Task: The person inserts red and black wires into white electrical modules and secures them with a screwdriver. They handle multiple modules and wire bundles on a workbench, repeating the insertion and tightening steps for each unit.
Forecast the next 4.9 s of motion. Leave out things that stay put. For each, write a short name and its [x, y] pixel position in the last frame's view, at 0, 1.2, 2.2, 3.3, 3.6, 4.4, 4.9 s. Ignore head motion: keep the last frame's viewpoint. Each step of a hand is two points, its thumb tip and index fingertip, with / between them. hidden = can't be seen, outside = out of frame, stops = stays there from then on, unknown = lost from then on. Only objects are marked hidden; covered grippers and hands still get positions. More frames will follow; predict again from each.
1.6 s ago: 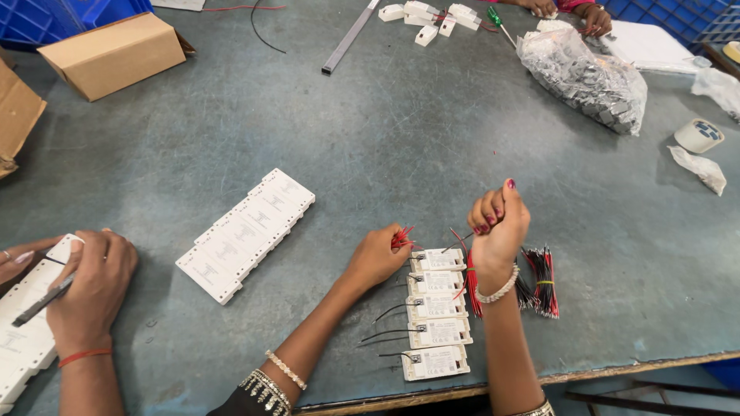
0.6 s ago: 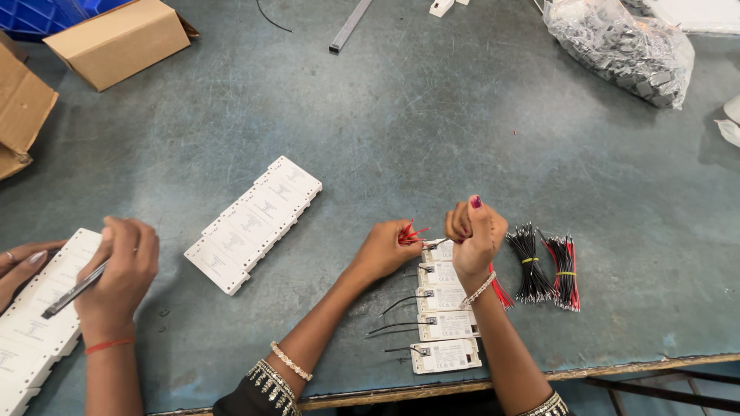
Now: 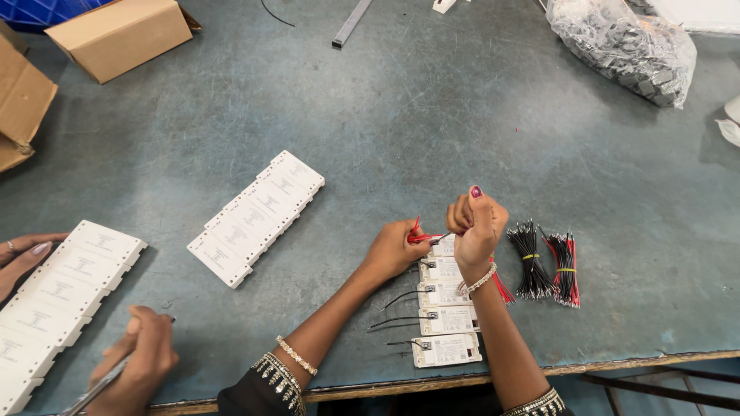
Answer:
yellow-handled screwdriver: [456, 230] [458, 236] [455, 238] [475, 281] [468, 283] [461, 280] [455, 277]
handful of red wires: [417, 235] [410, 236] [411, 237] [382, 196] [421, 259] [414, 255] [413, 263]
left hand: [427, 247]/[416, 245] [422, 246]/[412, 243] [420, 254]/[411, 250] [390, 196]/[392, 205] [417, 268]/[428, 272] [408, 264]/[409, 257] [414, 279]/[404, 278]
right hand: [480, 192]/[476, 223] [475, 196]/[477, 229] [468, 196]/[472, 227] [518, 239]/[511, 276] [508, 247]/[501, 280] [491, 247]/[485, 279] [481, 244]/[477, 275]

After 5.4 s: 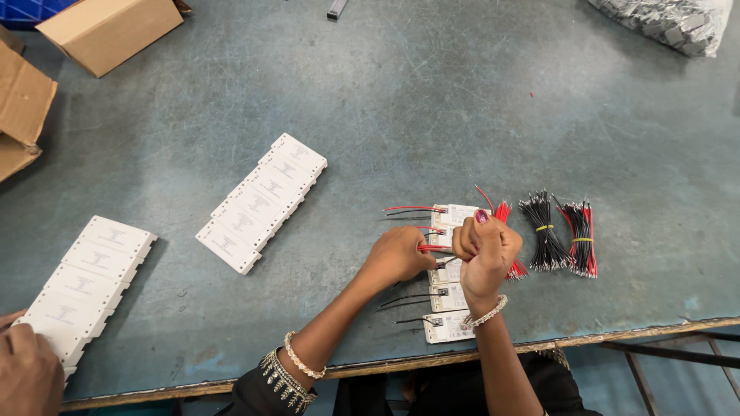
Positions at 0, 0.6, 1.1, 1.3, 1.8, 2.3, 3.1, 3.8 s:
yellow-handled screwdriver: [460, 253] [473, 282] [472, 299] [468, 302] [480, 299] [484, 300] [485, 299] [518, 341]
handful of red wires: [428, 247] [415, 220] [417, 219] [411, 203] [413, 286] [422, 284] [433, 297] [409, 277]
left hand: [433, 265]/[416, 256] [410, 220]/[416, 231] [422, 223]/[430, 224] [408, 211]/[404, 208] [431, 297]/[423, 295] [432, 297]/[422, 295] [444, 305]/[430, 302] [403, 292]/[414, 283]
right hand: [484, 217]/[483, 250] [513, 245]/[507, 280] [501, 266]/[498, 300] [488, 269]/[486, 301] [509, 251]/[507, 282] [509, 253]/[510, 284] [507, 253]/[507, 285] [562, 303]/[551, 335]

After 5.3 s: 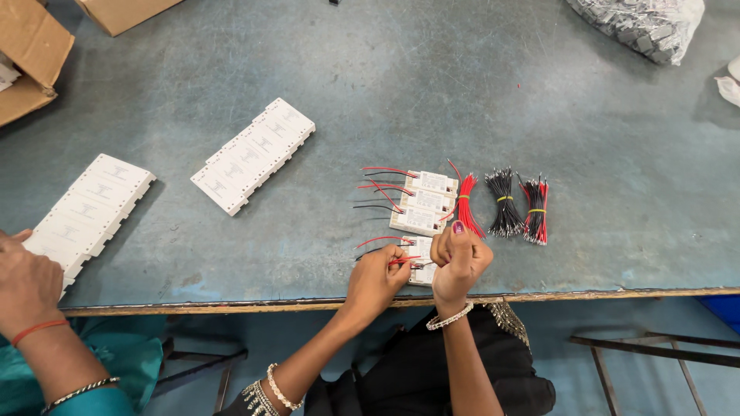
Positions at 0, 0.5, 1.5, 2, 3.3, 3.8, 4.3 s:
yellow-handled screwdriver: [438, 259] [457, 264] [434, 258] [449, 185] [444, 237] [464, 151] [457, 78]
handful of red wires: [400, 261] [395, 269] [238, 247] [246, 254] [251, 254] [258, 259] [261, 256]
bundle of red wires: [465, 201] [465, 201] [465, 201] [477, 170] [505, 194] stops
white electrical module: [431, 183] [431, 183] [431, 183] [431, 183] [428, 152] [465, 87] outside
white electrical module: [427, 202] [427, 202] [427, 202] [427, 202] [423, 167] [455, 101] outside
white electrical module: [417, 221] [417, 221] [417, 221] [417, 221] [411, 185] [442, 111] [513, 6]
white electrical module: [417, 247] [417, 247] [417, 228] [417, 205] [411, 205] [434, 126] [511, 16]
white electrical module: [422, 273] [422, 273] [405, 249] [408, 225] [405, 225] [422, 139] [508, 25]
left hand: [408, 265]/[403, 262] [407, 269]/[401, 264] [240, 253]/[246, 247] [250, 251]/[249, 248] [254, 252]/[253, 250] [262, 248]/[263, 249] [259, 245]/[261, 246]
right hand: [461, 227]/[455, 258] [502, 228]/[497, 260] [407, 267]/[400, 235] [433, 187]/[435, 172] [414, 246]/[411, 199] [427, 149]/[431, 120] [438, 64]/[435, 56]

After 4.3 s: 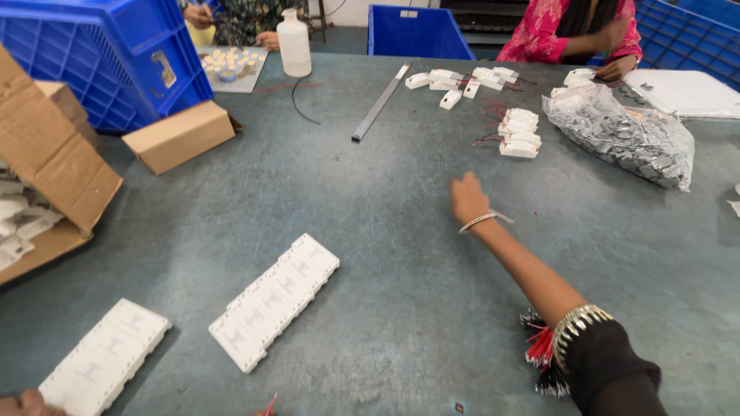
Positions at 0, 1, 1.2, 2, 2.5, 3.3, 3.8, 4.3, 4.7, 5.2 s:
yellow-handled screwdriver: [476, 206] [367, 270] [434, 302] outside outside outside [485, 323] [468, 299] [607, 324] [558, 361]
handful of red wires: [271, 407] [217, 323] [276, 314] [298, 372] [319, 395] outside outside outside [552, 354] hidden
bundle of red wires: [540, 344] [540, 344] [540, 344] [540, 344] [540, 344] [540, 344] [540, 344] [540, 344] [561, 335] [542, 326]
row of six white modules: [275, 300] [297, 308] [356, 319] [415, 392] outside outside [439, 405] [458, 409] stops
left hand: [269, 392]/[271, 391] [217, 330]/[223, 328] [274, 321]/[281, 320] [291, 376]/[302, 382] [309, 391]/[317, 406] outside outside outside [554, 356]/[564, 363] [532, 347]/[523, 340]
right hand: [456, 192]/[453, 186] [356, 267]/[351, 267] [418, 301]/[406, 291] [496, 406]/[508, 393] outside/[519, 410] outside/[495, 412] [470, 333]/[457, 315] [460, 306]/[443, 294] [584, 324]/[570, 318] [538, 363]/[551, 357]

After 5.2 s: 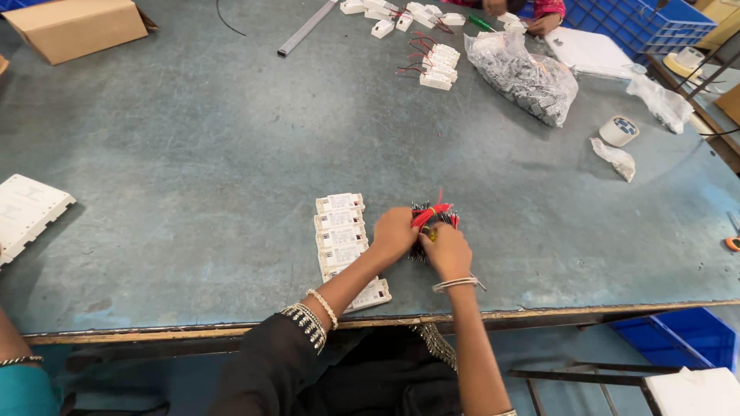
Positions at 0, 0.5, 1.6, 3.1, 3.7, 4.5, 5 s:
yellow-handled screwdriver: [435, 236] [442, 266] [460, 286] [446, 284] [449, 282] [439, 284] [444, 230]
bundle of red wires: [429, 214] [409, 204] [415, 217] stops
bundle of black wires: [421, 240] [418, 261] [431, 267] [425, 278] [428, 280] [424, 283] [438, 232]
handful of black wires: hidden hidden hidden hidden [412, 257] [386, 230] [299, 255]
left hand: [417, 225]/[412, 222] [396, 204]/[395, 211] [416, 238]/[424, 244] [419, 263]/[419, 257] [420, 261]/[424, 260] [371, 213]/[379, 215] [302, 242]/[310, 244]
right hand: [419, 236]/[431, 235] [420, 268]/[437, 278] [437, 276]/[433, 278] [425, 270]/[423, 266] [432, 268]/[425, 261] [424, 266]/[418, 273] [431, 218]/[444, 225]

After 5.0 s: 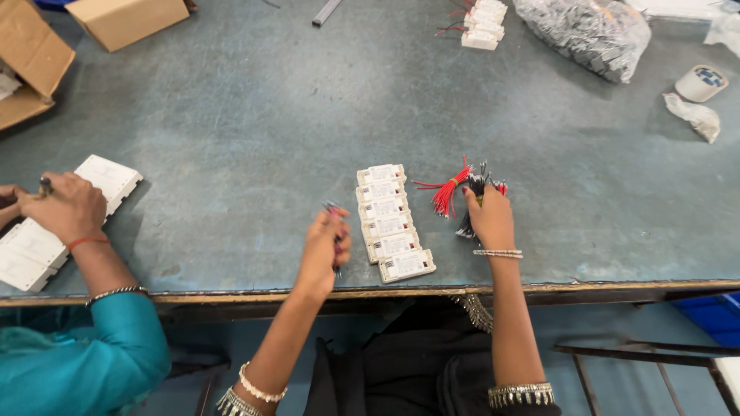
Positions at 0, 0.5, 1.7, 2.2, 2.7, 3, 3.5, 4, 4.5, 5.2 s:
yellow-handled screwdriver: [480, 201] [451, 251] [405, 254] [407, 255] [421, 242] [412, 231] [394, 234] [389, 234] [388, 234] [403, 228]
handful of black wires: [334, 225] [357, 261] [359, 261] [364, 262] [355, 249] [338, 222] [344, 232] [344, 237] [358, 234] [336, 219]
left hand: [337, 213]/[344, 215] [375, 266]/[372, 269] [380, 269]/[376, 270] [381, 268]/[380, 272] [366, 248]/[378, 258] [342, 229]/[346, 232] [351, 243]/[347, 239] [364, 251]/[359, 252] [370, 246]/[362, 245] [344, 219]/[354, 230]
right hand: [466, 189]/[481, 196] [492, 207]/[484, 243] [428, 231]/[426, 262] [432, 229]/[430, 259] [452, 216]/[447, 243] [447, 200]/[438, 233] [410, 200]/[416, 234] [404, 201]/[410, 233] [401, 201]/[407, 231] [425, 193]/[423, 226]

